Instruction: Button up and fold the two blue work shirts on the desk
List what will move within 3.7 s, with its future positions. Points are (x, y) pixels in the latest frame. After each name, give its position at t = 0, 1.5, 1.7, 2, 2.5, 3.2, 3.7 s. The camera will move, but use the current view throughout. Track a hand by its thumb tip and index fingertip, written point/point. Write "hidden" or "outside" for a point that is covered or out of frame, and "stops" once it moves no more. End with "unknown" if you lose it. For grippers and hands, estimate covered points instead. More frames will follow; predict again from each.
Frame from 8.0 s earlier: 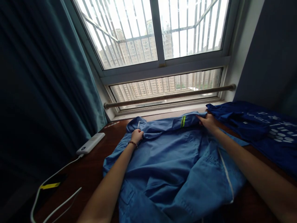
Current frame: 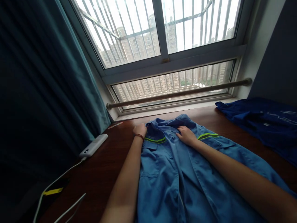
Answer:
left hand: (153, 125)/(149, 131) (174, 132)/(175, 129) (173, 133)/(174, 130) (175, 139)/(173, 137) (174, 140)/(174, 136) (179, 134)/(177, 136) (177, 131)/(179, 133)
right hand: (177, 133)/(178, 129) (176, 145)/(175, 145) (178, 139)/(175, 139) (182, 133)/(181, 131) (178, 130)/(180, 131) (179, 127)/(176, 129) (186, 124)/(183, 126)

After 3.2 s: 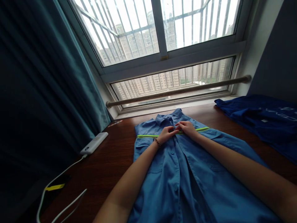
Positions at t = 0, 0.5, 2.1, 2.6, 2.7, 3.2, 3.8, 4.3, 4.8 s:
left hand: (178, 131)/(176, 133) (176, 128)/(178, 130) (173, 133)/(170, 132) (173, 129)/(170, 127) (173, 129)/(170, 127) (172, 132)/(170, 128) (173, 127)/(171, 124) (171, 125)/(168, 125) (171, 126)/(167, 125)
right hand: (178, 124)/(175, 126) (184, 121)/(182, 123) unknown

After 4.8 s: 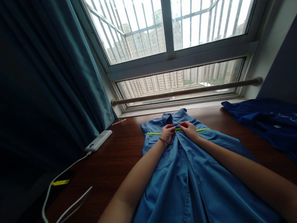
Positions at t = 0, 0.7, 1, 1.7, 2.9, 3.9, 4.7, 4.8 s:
left hand: (176, 127)/(173, 126) (178, 130)/(176, 127) (177, 130)/(180, 127) (176, 129)/(177, 127) (176, 132)/(176, 131) (174, 138)/(175, 137) (179, 140)/(176, 139) (179, 140)/(177, 138)
right hand: (179, 126)/(180, 126) (180, 127)/(185, 125) (180, 127)/(184, 126) (180, 132)/(181, 128) (181, 125)/(180, 126) (181, 137)/(181, 139) (181, 135)/(181, 135) (180, 135)/(181, 134)

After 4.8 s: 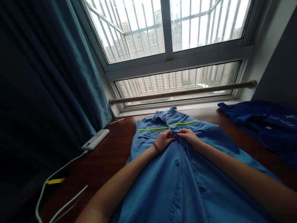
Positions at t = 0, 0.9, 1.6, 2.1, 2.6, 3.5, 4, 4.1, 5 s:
light blue work shirt with neon stripe: (181, 160) (184, 157) (184, 156) (183, 156) (183, 157) (184, 157) (184, 158) (183, 158) (182, 152)
left hand: (175, 139)/(173, 138) (176, 141)/(174, 138) (175, 134)/(170, 134) (173, 135)/(167, 130) (173, 135)/(168, 129) (173, 138)/(171, 130) (173, 137)/(174, 131) (177, 146)/(175, 131) (178, 142)/(179, 142)
right hand: (177, 134)/(177, 134) (176, 137)/(175, 134) (176, 136)/(175, 134) (175, 136)/(175, 134) (175, 134)/(174, 134) (176, 139)/(173, 135) (181, 148)/(179, 141) (188, 152)/(187, 148) (182, 134)/(180, 134)

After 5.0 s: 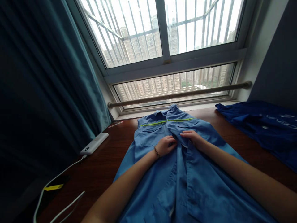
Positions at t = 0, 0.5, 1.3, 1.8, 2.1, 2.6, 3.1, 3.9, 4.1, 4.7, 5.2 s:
left hand: (177, 145)/(178, 144) (177, 151)/(176, 147) (174, 146)/(173, 144) (175, 148)/(173, 145) (174, 148)/(173, 146) (175, 150)/(173, 144) (174, 148)/(171, 148) (174, 149)/(174, 149) (173, 147)/(174, 145) (173, 148)/(175, 147) (174, 153)/(175, 149)
right hand: (181, 136)/(179, 136) (175, 142)/(175, 143) (176, 147)/(175, 143) (177, 143)/(178, 140) (177, 139)/(176, 141) (173, 147)/(173, 146) (172, 146)/(174, 146) (174, 144)/(173, 144) stops

